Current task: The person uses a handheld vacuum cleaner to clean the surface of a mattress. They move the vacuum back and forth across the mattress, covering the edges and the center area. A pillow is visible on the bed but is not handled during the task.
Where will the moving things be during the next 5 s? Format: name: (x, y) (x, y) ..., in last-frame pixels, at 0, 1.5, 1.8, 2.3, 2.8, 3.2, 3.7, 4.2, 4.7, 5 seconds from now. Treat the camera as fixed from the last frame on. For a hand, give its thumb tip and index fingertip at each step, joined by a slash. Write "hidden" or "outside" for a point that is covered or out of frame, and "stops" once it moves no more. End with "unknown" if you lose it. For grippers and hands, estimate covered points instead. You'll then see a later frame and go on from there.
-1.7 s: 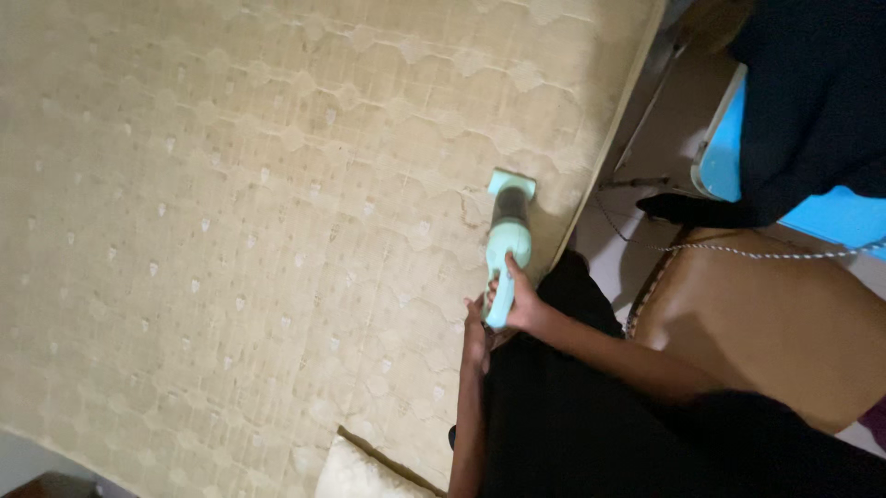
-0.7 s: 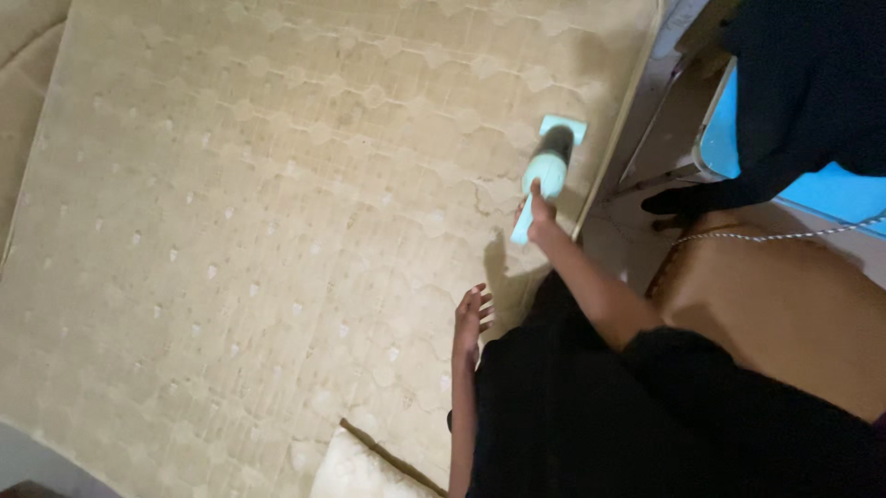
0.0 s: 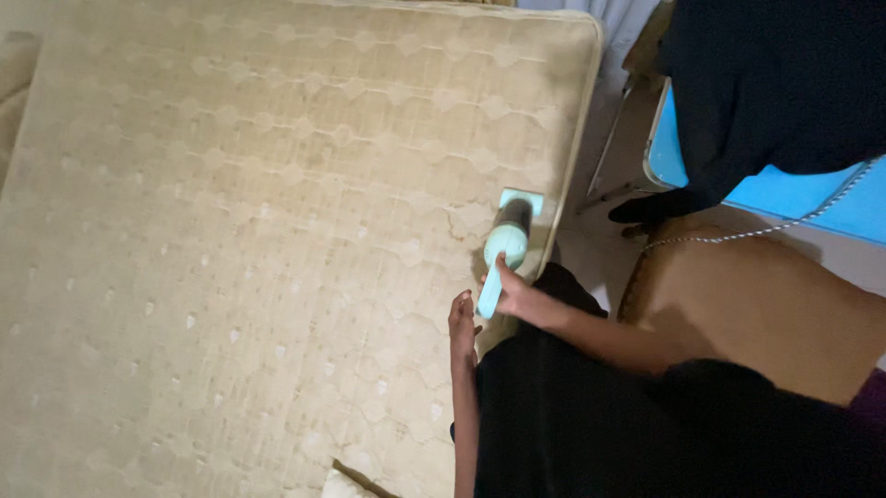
mint green handheld vacuum cleaner: (507, 243) (563, 197) (550, 234) (575, 219) (604, 179) (619, 108) (607, 71) (636, 23) (644, 1) (636, 45)
left hand: (467, 296)/(470, 290) (495, 298)/(503, 295) (504, 293)/(510, 289) (533, 289)/(539, 286) (590, 239)/(585, 244) (617, 178)/(605, 172) (602, 129)/(589, 132) (618, 105)/(606, 100) (653, 55)/(647, 53) (653, 74)/(652, 84)
right hand: (505, 242)/(489, 264) (576, 207)/(557, 235) (564, 239)/(545, 267) (584, 226)/(565, 251) (610, 194)/(592, 221) (622, 117)/(601, 154) (610, 82)/(588, 114) (637, 40)/(615, 77) (658, 11)/(636, 44) (647, 55)/(631, 91)

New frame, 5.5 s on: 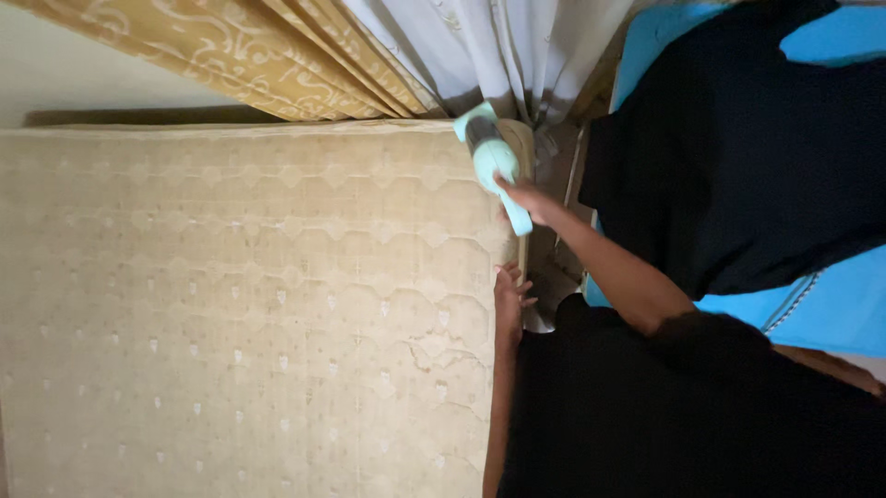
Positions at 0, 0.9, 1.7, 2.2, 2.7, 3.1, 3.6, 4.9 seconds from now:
mint green handheld vacuum cleaner: (491, 160) (499, 183) (502, 275) (482, 323) (429, 243) (386, 185) (371, 152) (408, 132)
left hand: (499, 269)/(515, 262) (480, 310)/(506, 298) (480, 342)/(496, 331) (469, 340)/(475, 329) (435, 318)/(444, 311) (384, 270)/(398, 264) (390, 223)/(404, 218) (422, 209)/(433, 204)
right hand: (498, 183)/(502, 190) (504, 218)/(513, 221) (512, 304)/(526, 312) (495, 346)/(515, 357) (443, 270)/(456, 270) (402, 197)/(407, 163) (390, 164)/(393, 134) (429, 144)/(427, 111)

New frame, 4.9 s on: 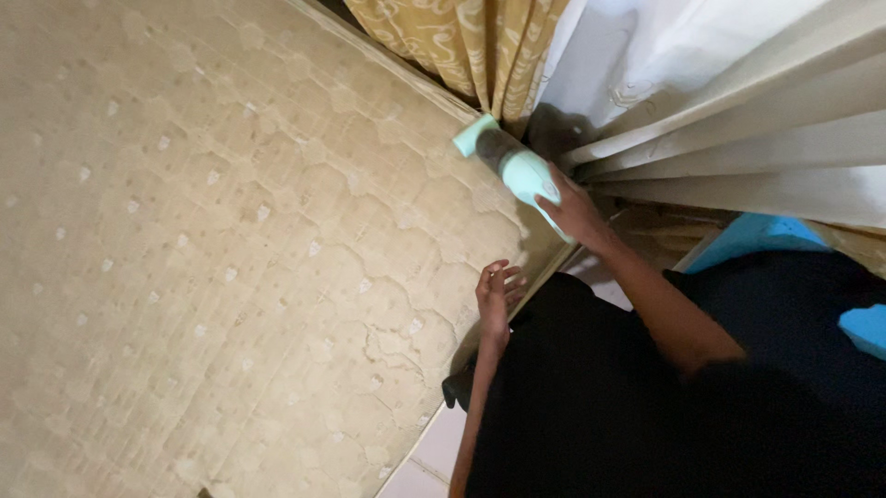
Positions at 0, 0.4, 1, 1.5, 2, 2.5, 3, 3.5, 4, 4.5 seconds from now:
mint green handheld vacuum cleaner: (521, 170) (550, 204) (480, 272) (432, 380) (388, 360) (363, 370) (329, 379) (343, 373) (312, 376) (304, 359)
left hand: (499, 268)/(507, 262) (496, 267)/(507, 261) (472, 308)/(480, 298) (400, 392)/(406, 353) (382, 364)/(409, 332) (377, 378)/(406, 359) (341, 410)/(363, 400) (361, 388)/(375, 385) (320, 387)/(344, 391) (310, 372)/(333, 378)
right hand: (536, 198)/(553, 162) (568, 232)/(584, 193) (511, 292)/(506, 259) (472, 417)/(430, 373) (407, 409)/(399, 365) (380, 399)/(384, 375) (359, 381)/(356, 366) (368, 372)/(369, 361) (377, 373)/(378, 363) (363, 395)/(363, 386)

